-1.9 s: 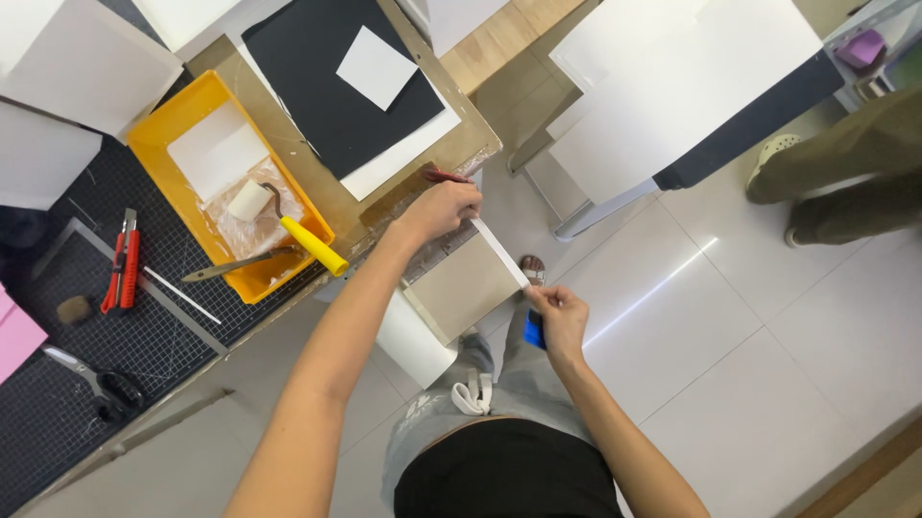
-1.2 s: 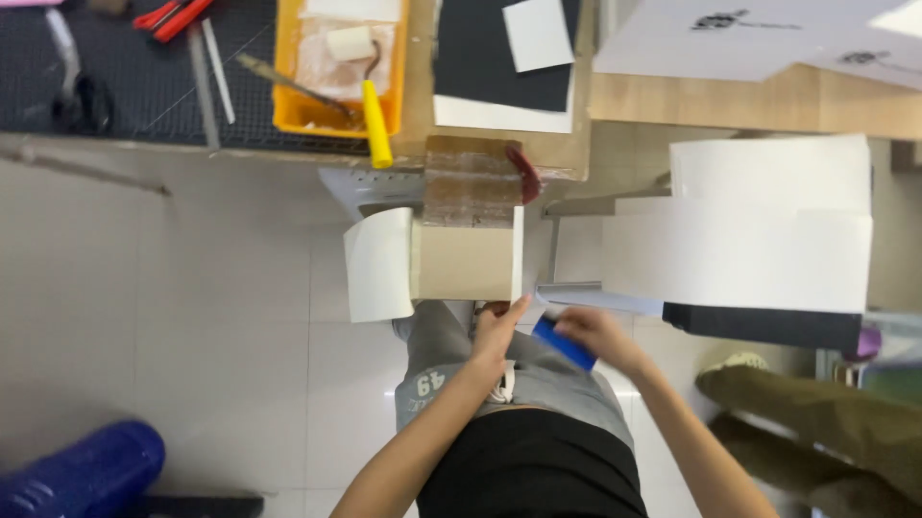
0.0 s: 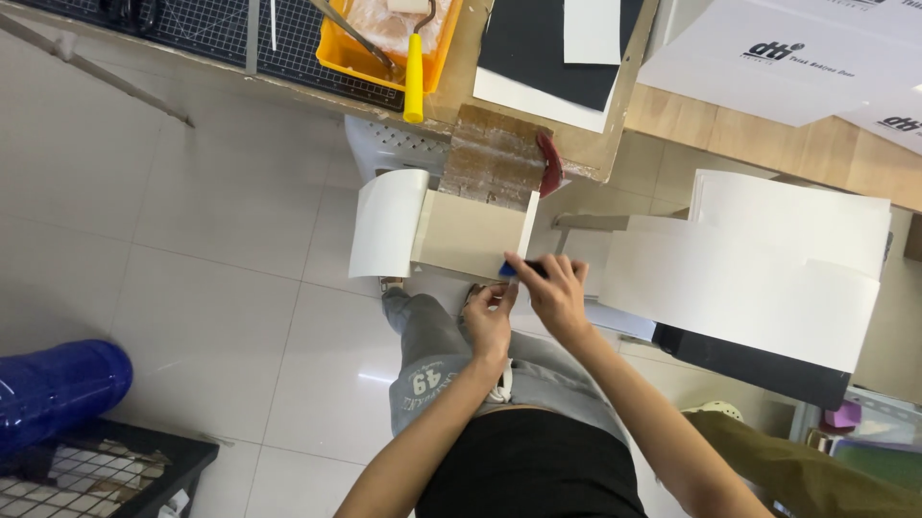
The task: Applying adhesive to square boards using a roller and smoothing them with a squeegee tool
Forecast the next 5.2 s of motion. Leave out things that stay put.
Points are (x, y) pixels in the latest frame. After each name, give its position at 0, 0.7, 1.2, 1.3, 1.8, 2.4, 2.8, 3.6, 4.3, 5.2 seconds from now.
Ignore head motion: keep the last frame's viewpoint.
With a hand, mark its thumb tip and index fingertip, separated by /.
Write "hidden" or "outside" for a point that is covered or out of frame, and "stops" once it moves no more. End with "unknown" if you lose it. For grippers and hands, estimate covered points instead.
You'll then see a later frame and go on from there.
blue and black squeegee: (520, 269) (521, 243) (513, 274) (524, 225) (515, 197) (494, 227) (494, 220) (497, 157) stops
glue roller with yellow handle: (415, 52) (415, 52) (415, 52) (415, 52) (415, 52) (415, 52) (415, 52) (418, 38) (551, 245) (499, 255)
white paper sheet wrapping a cardboard box: (388, 223) (388, 223) (388, 223) (388, 223) (388, 223) (393, 213) (368, 193) (384, 211) (391, 228) (382, 234)
left hand: (519, 286)/(515, 291) (516, 286)/(510, 291) (513, 285)/(508, 292) (515, 288)/(509, 292) (517, 290)/(509, 290) (371, 254)/(373, 248) (368, 241)/(380, 226) (442, 276)/(424, 277) (387, 249)/(398, 241) (361, 246)/(378, 243)
right hand: (523, 272)/(508, 260) (528, 253)/(516, 238) (524, 266)/(507, 259) (532, 234)/(516, 222) (513, 203)/(505, 176) (496, 224)/(511, 193) (496, 216)/(508, 194) (396, 80)/(410, 27) (569, 272)/(546, 237) (519, 283)/(491, 263)

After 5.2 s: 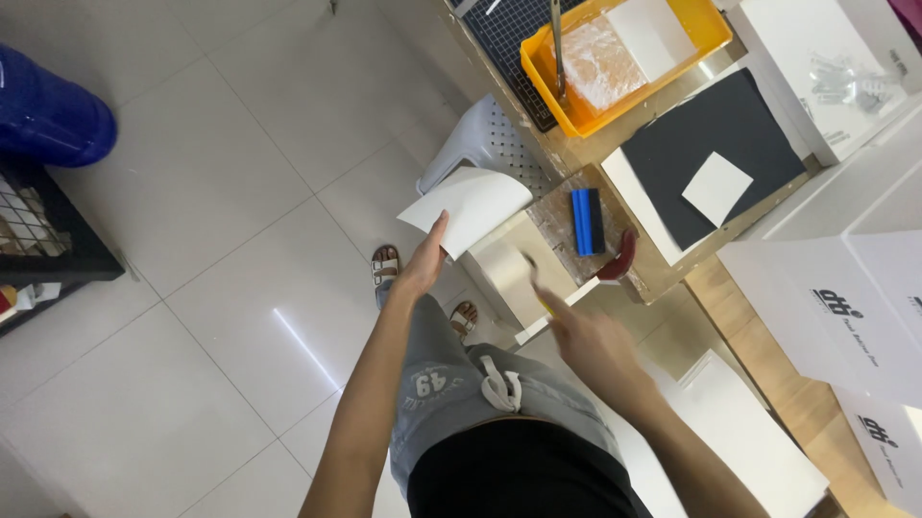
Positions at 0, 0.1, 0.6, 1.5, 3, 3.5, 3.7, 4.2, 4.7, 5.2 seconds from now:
glue roller with yellow handle: (540, 294) (524, 265) (586, 299) (589, 307) (557, 334) (588, 324) (609, 323) (589, 291) (603, 310) (603, 88)
white paper sheet wrapping a cardboard box: (465, 206) (466, 205) (463, 202) (467, 209) (472, 214) (473, 209) (469, 204) (480, 210) (489, 209) (454, 206)
left hand: (451, 201)/(449, 210) (452, 200)/(449, 210) (467, 213)/(455, 219) (478, 227)/(456, 231) (464, 226)/(453, 226) (450, 219)/(452, 220) (448, 221)/(446, 220) (474, 224)/(463, 225) (501, 225)/(475, 237) (438, 253)/(454, 235)
right hand: (551, 325)/(536, 293) (543, 303)/(529, 272) (596, 316)/(580, 290) (611, 342)/(597, 309) (576, 365)/(560, 331) (614, 357)/(594, 320) (632, 356)/(614, 323) (609, 316)/(594, 287) (632, 339)/(614, 307) (591, 107)/(612, 91)

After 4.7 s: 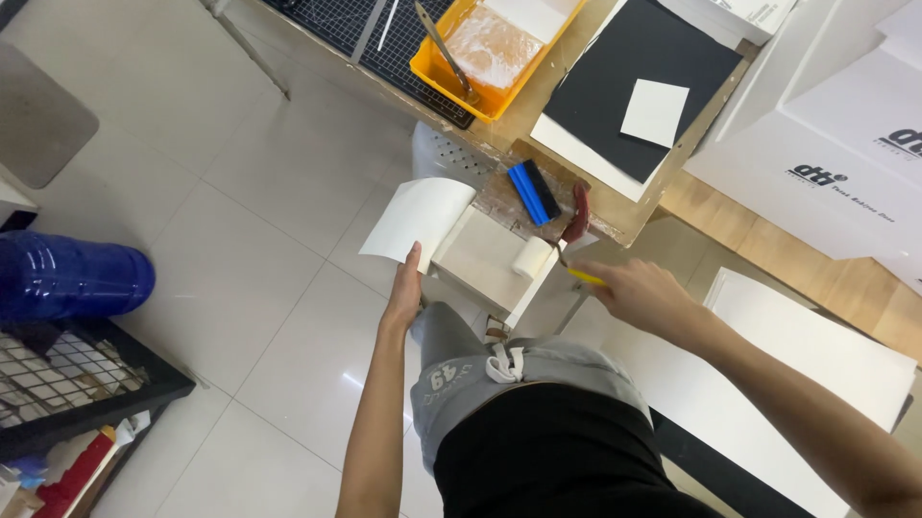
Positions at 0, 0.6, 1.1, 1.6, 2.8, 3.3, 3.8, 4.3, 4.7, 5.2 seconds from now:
blue and black squeegee: (533, 191) (533, 191) (533, 191) (533, 191) (533, 191) (533, 191) (538, 168) (492, 240) (494, 239) (504, 234)
glue roller with yellow handle: (572, 272) (498, 76) (483, 81) stops
white paper sheet wrapping a cardboard box: (418, 222) (415, 231) (402, 181) (467, 200) (495, 257) (490, 243) stops
left hand: (431, 231)/(430, 249) (419, 276)/(429, 255) (346, 197)/(418, 176) (468, 229)/(478, 185) (478, 232)/(498, 195) (537, 276)/(559, 239) (550, 285)/(563, 266) (460, 210)/(448, 212) (482, 181)/(478, 192) (416, 282)/(411, 272)
right hand: (596, 290)/(573, 265) (484, 97)/(501, 75) (389, 179)/(444, 155) (423, 201)/(485, 200) (526, 295)/(529, 299) (544, 282)/(549, 285) (525, 179)/(550, 167) (502, 229)/(508, 231) (502, 232)/(505, 235) (506, 231)/(528, 227)

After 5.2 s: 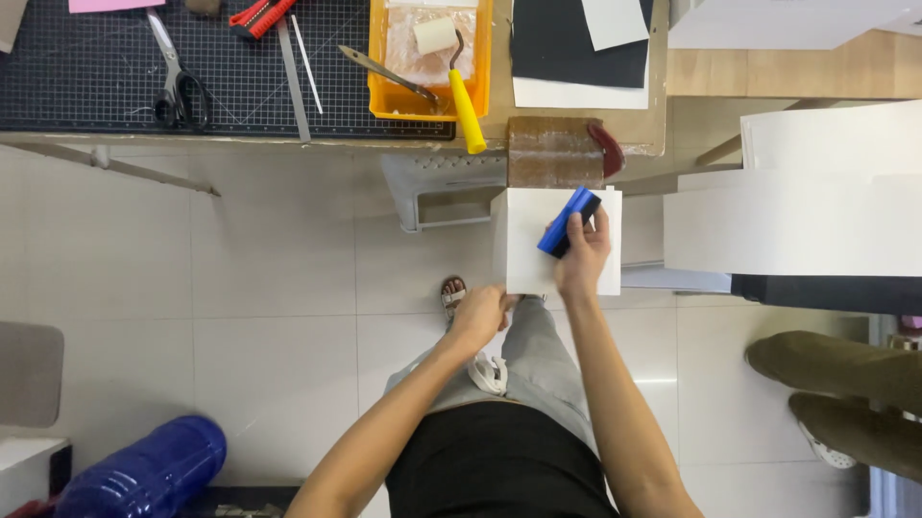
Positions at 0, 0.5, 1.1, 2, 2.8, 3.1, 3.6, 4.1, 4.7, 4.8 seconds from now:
blue and black squeegee: (569, 222) (520, 214) (524, 205) (560, 255) (541, 270) (582, 239) (550, 204) (583, 192) (565, 185) (611, 211)
left hand: (516, 311)/(503, 304) (538, 278)/(501, 226) (538, 283)/(499, 231) (529, 284)/(497, 231) (527, 277)/(496, 227) (526, 283)/(502, 230) (526, 245)/(495, 215) (547, 232)/(493, 218) (542, 228)/(495, 222) (541, 202)/(511, 217)
right hand: (572, 219)/(589, 202) (519, 229)/(514, 201) (534, 221)/(519, 210) (555, 267)/(572, 247) (544, 268)/(571, 260) (571, 245)/(596, 227) (541, 211)/(560, 188) (575, 192)/(580, 176) (552, 195)/(564, 170) (588, 209)/(616, 191)

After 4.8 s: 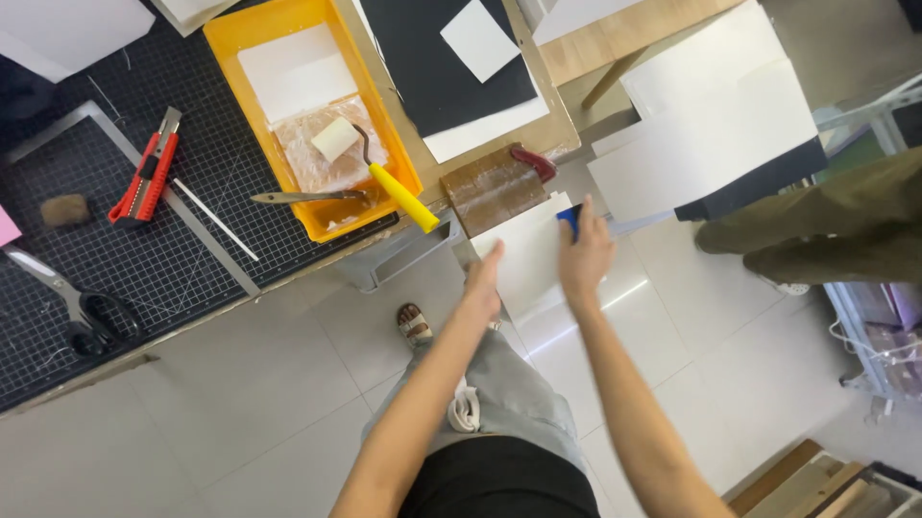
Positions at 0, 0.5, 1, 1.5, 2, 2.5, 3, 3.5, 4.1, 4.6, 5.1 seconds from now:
blue and black squeegee: (571, 220) (487, 252) (488, 251) (505, 280) (486, 251) (509, 295) (507, 261) (516, 230) (592, 247) (529, 295) (604, 280)
left hand: (507, 240)/(480, 260) (489, 222)/(507, 246) (489, 215)/(506, 252) (488, 215)/(502, 254) (489, 216)/(504, 255) (488, 215)/(497, 256) (490, 213)/(491, 254) (472, 224)/(509, 229) (494, 231)/(503, 236) (491, 234)/(483, 242) (508, 244)/(457, 230)
right hand: (551, 228)/(568, 202) (495, 250)/(500, 223) (490, 260)/(482, 247) (500, 278)/(492, 260) (490, 265)/(483, 246) (507, 293)/(497, 277) (516, 269)/(510, 252) (544, 227)/(558, 209) (573, 256)/(594, 238) (530, 300)/(547, 275) (584, 278)/(608, 265)

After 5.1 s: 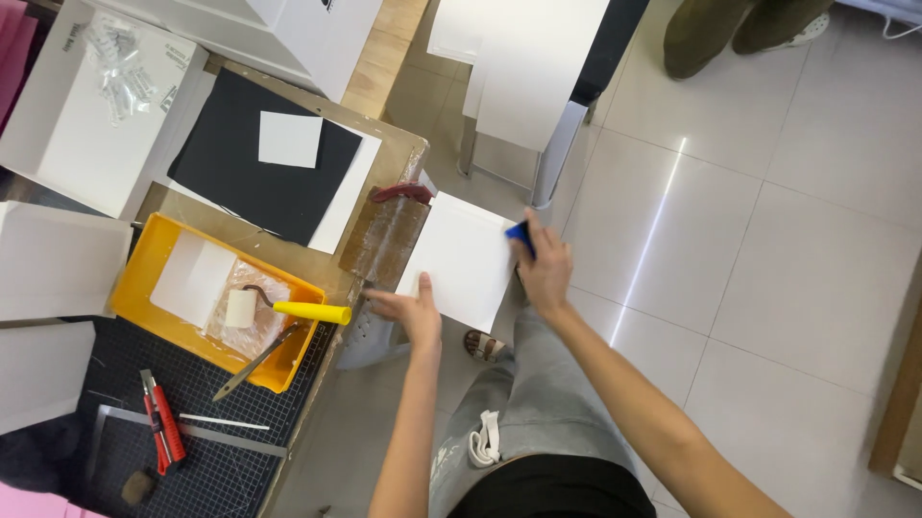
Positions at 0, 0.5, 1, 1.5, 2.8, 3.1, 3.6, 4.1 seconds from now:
blue and black squeegee: (520, 239) (516, 232) (427, 206) (468, 216) (439, 202) (420, 239) (401, 292) (515, 246)
left hand: (426, 273)/(384, 292) (486, 264)/(493, 225) (457, 253)/(434, 189) (457, 249)/(412, 184) (435, 218)/(426, 181) (419, 254)/(412, 217) (417, 301)/(398, 269) (472, 264)/(467, 204)
right hand: (504, 251)/(512, 225) (521, 241)/(514, 211) (437, 201)/(427, 200) (465, 213)/(448, 209) (488, 275)/(474, 243) (487, 279)/(475, 247) (463, 282)/(452, 263) (513, 255)/(512, 235)

